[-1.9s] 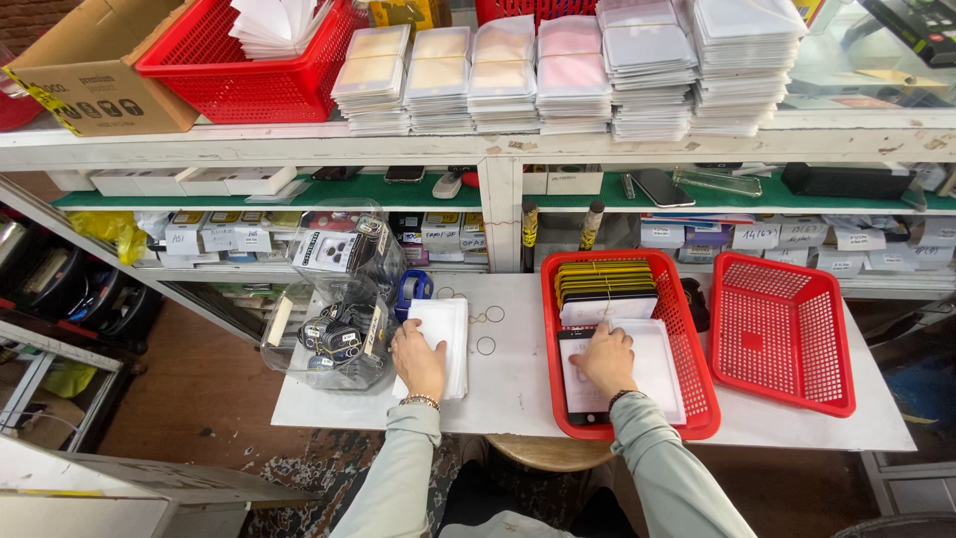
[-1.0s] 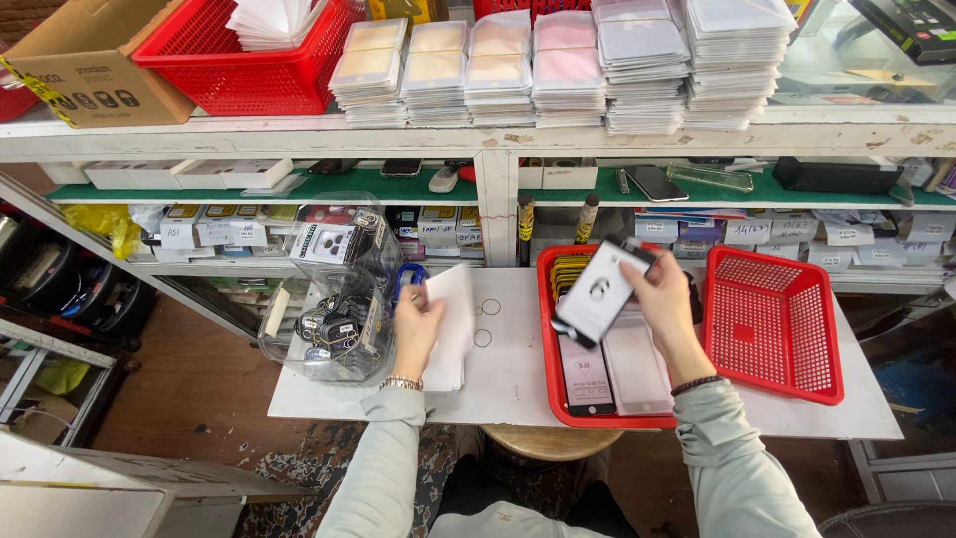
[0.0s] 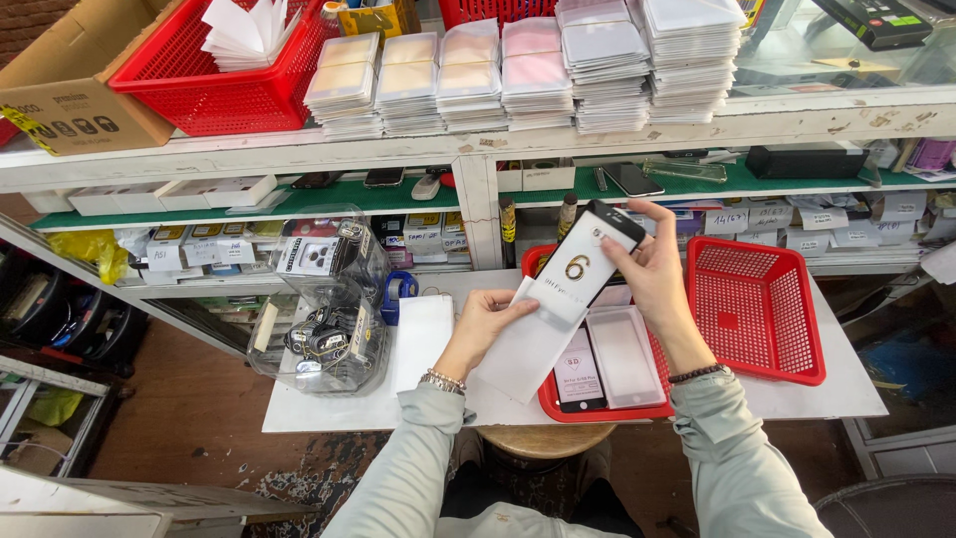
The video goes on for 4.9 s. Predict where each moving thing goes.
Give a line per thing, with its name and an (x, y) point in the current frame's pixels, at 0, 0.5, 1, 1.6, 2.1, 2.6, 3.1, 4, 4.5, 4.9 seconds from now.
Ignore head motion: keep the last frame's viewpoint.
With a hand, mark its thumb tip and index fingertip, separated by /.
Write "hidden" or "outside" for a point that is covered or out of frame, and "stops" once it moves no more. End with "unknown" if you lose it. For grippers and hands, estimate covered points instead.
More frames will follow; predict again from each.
black screen protector marked 6: (575, 269) (621, 321) hidden hidden hidden hidden hidden hidden hidden hidden
white paper sleeve: (524, 342) (620, 321) (625, 355) (625, 355) (625, 355) (625, 355) hidden hidden hidden hidden
black-framed 5D screen protector: (577, 369) (577, 369) (574, 369) (607, 235) (592, 255) (560, 335) hidden hidden hidden hidden
white paper sleeve: (423, 344) (423, 344) (428, 344) (496, 323) (525, 334) (558, 334) (616, 353) hidden hidden hidden
stack of sleeved screen protectors: (626, 357) (626, 357) (626, 357) (626, 357) (626, 357) (626, 357) (619, 353) (603, 323) stops
left hand: (533, 305)/(538, 304) (503, 286)/(483, 274) (442, 338)/(396, 316) (501, 301)/(502, 305) (529, 310)/(533, 313) (557, 276)/(563, 280) (611, 331)/(595, 346) (591, 339)/(578, 300) (596, 340)/(577, 293) (602, 337)/(587, 302)
right hand: (610, 243)/(631, 210) (633, 283)/(617, 261) (563, 378)/(570, 317) (659, 217)/(666, 212) (634, 224)/(641, 215) (577, 300)/(576, 279) (615, 355)/(632, 329) (621, 328)/(631, 300) (662, 316)/(629, 302) (654, 314)/(622, 300)

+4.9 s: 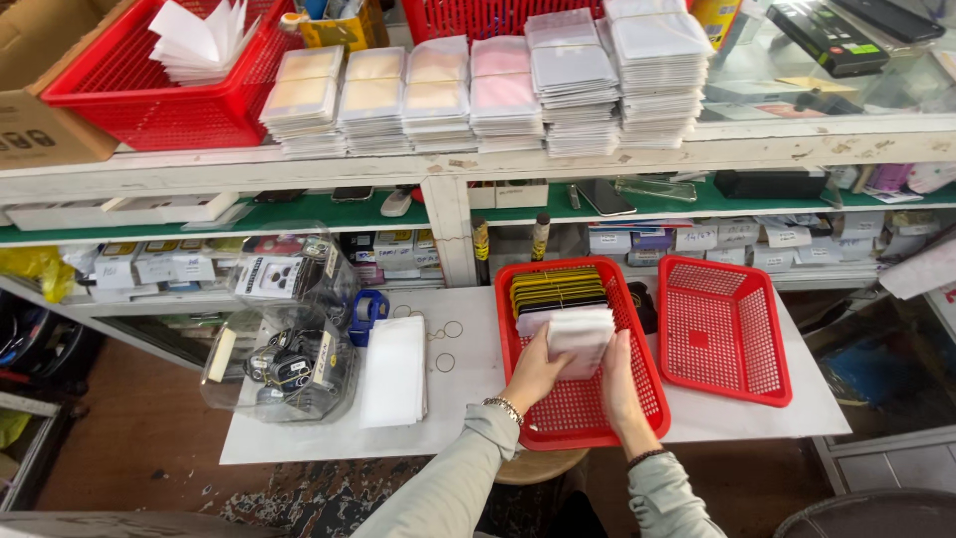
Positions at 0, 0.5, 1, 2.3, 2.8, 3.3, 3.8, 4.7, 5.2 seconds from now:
stack of sleeved screen protectors: (580, 341) (427, 318) (409, 347) (536, 287) (518, 237) (768, 142) (714, 101) (724, 99) (724, 99)
rubber band: (445, 362) hidden hidden (554, 283) (518, 245) (765, 149) (715, 95) (724, 90) (724, 90)
stack of black-framed screen protectors: (541, 318) (541, 318) (541, 318) (541, 318) (541, 318) (541, 318) (541, 318) (550, 328) (550, 369)
left hand: (576, 354)/(561, 318) (427, 312)/(437, 307) (409, 344)/(419, 340) (537, 276)/(541, 269) (511, 282)/(501, 239) (606, 251)/(600, 224) (543, 280)/(544, 270) (552, 356)/(544, 350) (526, 323)/(563, 341)
right hand: (627, 332)/(596, 316) (475, 307)/(474, 301) (451, 346)/(457, 343) (585, 278)/(576, 277) (544, 281)/(539, 252) (757, 191)/(766, 169) (735, 103)/(773, 82) (563, 341)/(556, 322) (547, 360)/(546, 345)

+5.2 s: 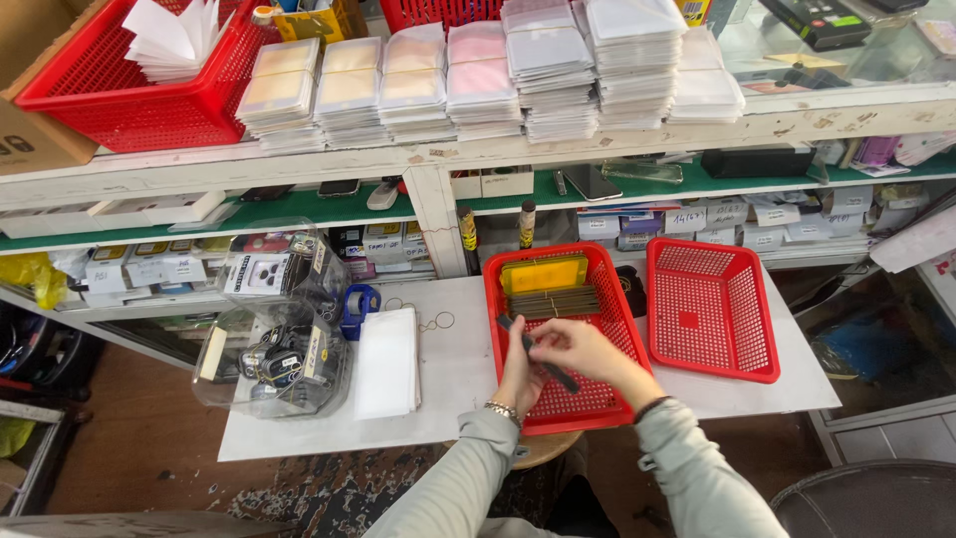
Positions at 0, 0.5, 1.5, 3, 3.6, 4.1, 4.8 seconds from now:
stack of black-framed screen protectors: (539, 356) (523, 371) (544, 347) (499, 398) stops
black-framed screen protector: hidden hidden hidden (597, 245) (548, 296) (597, 348) hidden
white paper sleeve: hidden hidden (389, 361) (494, 334) (519, 351) (594, 350) (590, 368)
black-framed screen protector: hidden hidden hidden (529, 391) (529, 391) (529, 391) (541, 366)
white paper sleeve: hidden hidden hidden (386, 361) (386, 361) (386, 361) (409, 349)
left hand: (518, 312)/(556, 328) (526, 329)/(547, 351) (545, 326)/(527, 296) (501, 319)/(502, 320) (523, 304)/(529, 306) (427, 311)/(401, 302) (408, 325)/(393, 325)
right hand: (540, 347)/(539, 333) (534, 346)/(537, 348) (554, 338)/(543, 329) (616, 250)/(616, 237) (573, 254)/(578, 224) (604, 308)/(587, 289) (544, 337)/(576, 323)

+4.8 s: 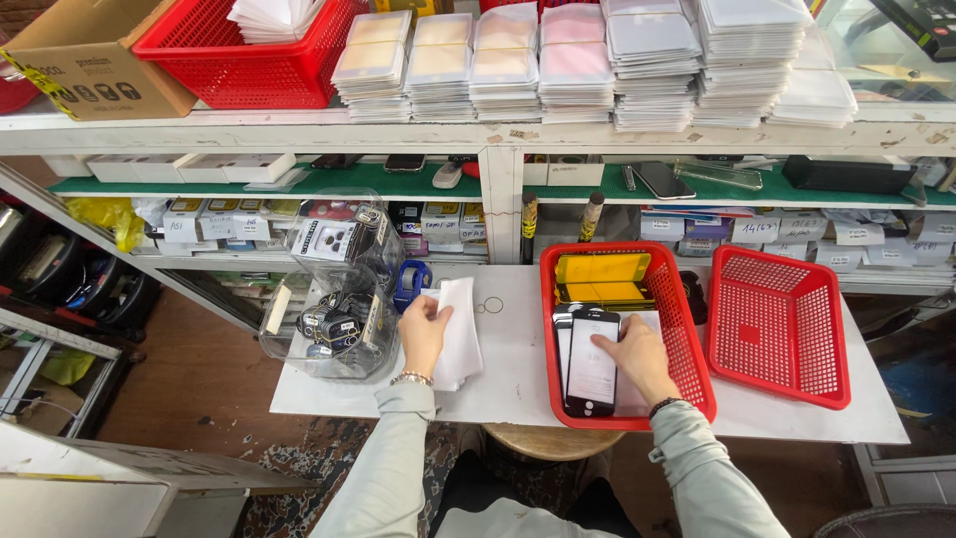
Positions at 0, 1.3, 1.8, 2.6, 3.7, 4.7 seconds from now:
black-framed screen protector: (593, 360) (573, 337) (633, 366) hidden hidden hidden
white paper sleeve: (456, 329) (573, 335) (636, 365) (636, 365) hidden hidden
black-framed 9D screen protector: hidden hidden (581, 369) (618, 231) (644, 355) hidden
white paper sleeve: hidden (433, 339) (440, 336) (527, 324) (645, 355) (650, 379)
black-framed 5D screen protector: hidden hidden hidden (584, 367) (584, 367) (634, 243)
white paper sleeve: hidden hidden hidden (435, 336) (441, 336) (521, 313)
left hand: (454, 306)/(439, 304) (572, 288)/(575, 295) (455, 328)/(406, 306) (529, 302)/(528, 306) (461, 310)/(422, 293) (525, 306)/(525, 304)
right hand: (588, 334)/(621, 324) (597, 306)/(594, 279) (592, 337)/(619, 318) (664, 230)/(680, 225) (657, 315)/(653, 288) (673, 244)/(688, 239)

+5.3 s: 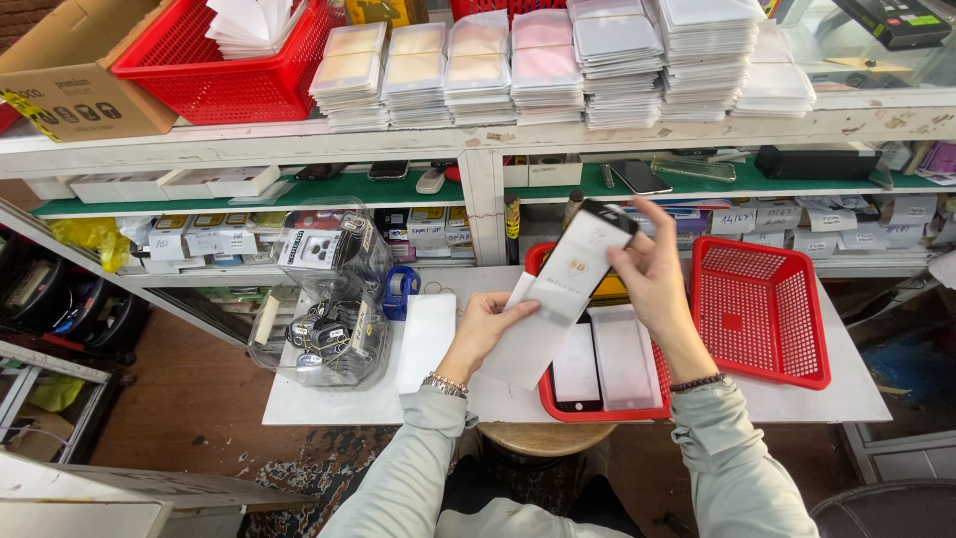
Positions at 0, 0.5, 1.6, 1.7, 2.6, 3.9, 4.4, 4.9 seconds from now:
black-framed 5D screen protector: (581, 262) (619, 326) hidden hidden hidden hidden hidden hidden
white paper sleeve: (530, 332) (619, 326) (627, 356) (627, 356) (627, 356) hidden hidden hidden
black-framed 5D screen protector: (575, 365) (575, 365) (589, 249) (571, 274) (614, 230) (630, 358) hidden hidden
white paper sleeve: (427, 341) (427, 341) (465, 312) (494, 312) (541, 317) (626, 355) stops
black-framed 5D screen protector: hidden hidden (574, 365) (574, 365) (574, 365) (573, 357) (600, 252) (605, 238)
white paper sleeve: hidden hidden hidden (424, 339) (424, 339) (429, 342) (485, 319) (539, 308)
left hand: (534, 306)/(539, 305) (478, 301)/(450, 287) (457, 287)/(461, 287) (485, 287)/(492, 283) (538, 307)/(543, 304) (440, 332)/(395, 318) (473, 289)/(477, 286) (533, 299)/(537, 295)
right hand: (614, 251)/(635, 206) (638, 292)/(628, 272) (628, 229)/(631, 220) (602, 240)/(603, 229) (666, 215)/(673, 208) (567, 358)/(575, 295) (624, 242)/(645, 216) (641, 228)/(671, 201)

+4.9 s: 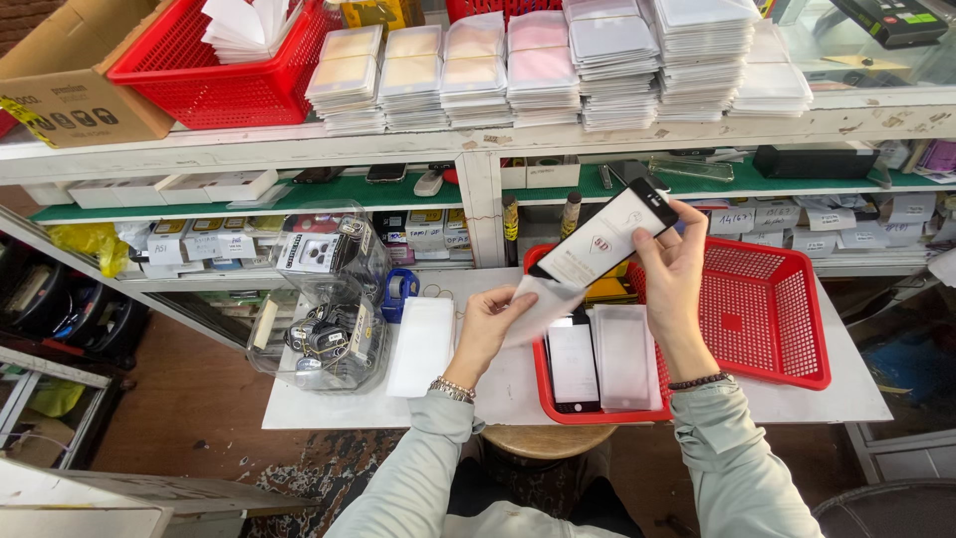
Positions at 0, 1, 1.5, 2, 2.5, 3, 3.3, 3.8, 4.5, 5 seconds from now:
black-framed 5D screen protector: (603, 239) (635, 359) hidden hidden hidden hidden hidden hidden hidden hidden
white paper sleeve: (538, 309) (627, 356) (627, 356) (627, 356) (627, 356) (627, 356) (627, 356) hidden hidden hidden
black-framed 5D screen protector: (572, 365) (574, 366) (577, 323) (592, 236) (597, 242) (599, 241) (568, 298) (632, 346) hidden hidden
white paper sleeve: (421, 345) (428, 343) (428, 340) (481, 329) (514, 331) (523, 338) (558, 312) (632, 346) (627, 359) (627, 359)
black-framed 5D screen protector: hidden hidden (572, 368) (572, 368) (572, 368) (572, 368) (572, 368) (572, 368) (570, 308) (598, 229)
white paper sleeve: hidden hidden hidden (421, 319) (421, 319) (421, 319) (421, 319) (431, 325) (448, 313) (525, 321)
left hand: (532, 301)/(536, 296) (445, 333)/(396, 316) (418, 317)/(408, 311) (484, 297)/(485, 300) (524, 301)/(529, 298) (525, 295)/(536, 297) (546, 298)/(554, 301) (443, 294)/(403, 287) (433, 293)/(425, 289) (525, 308)/(526, 311)
right hand: (639, 229)/(668, 202) (572, 365)/(570, 299) (583, 291)/(586, 276) (643, 227)/(652, 215) (652, 226)/(663, 212) (646, 224)/(657, 204) (599, 260)/(597, 235) (635, 302)/(627, 286) (586, 285)/(593, 263) (657, 220)/(665, 208)

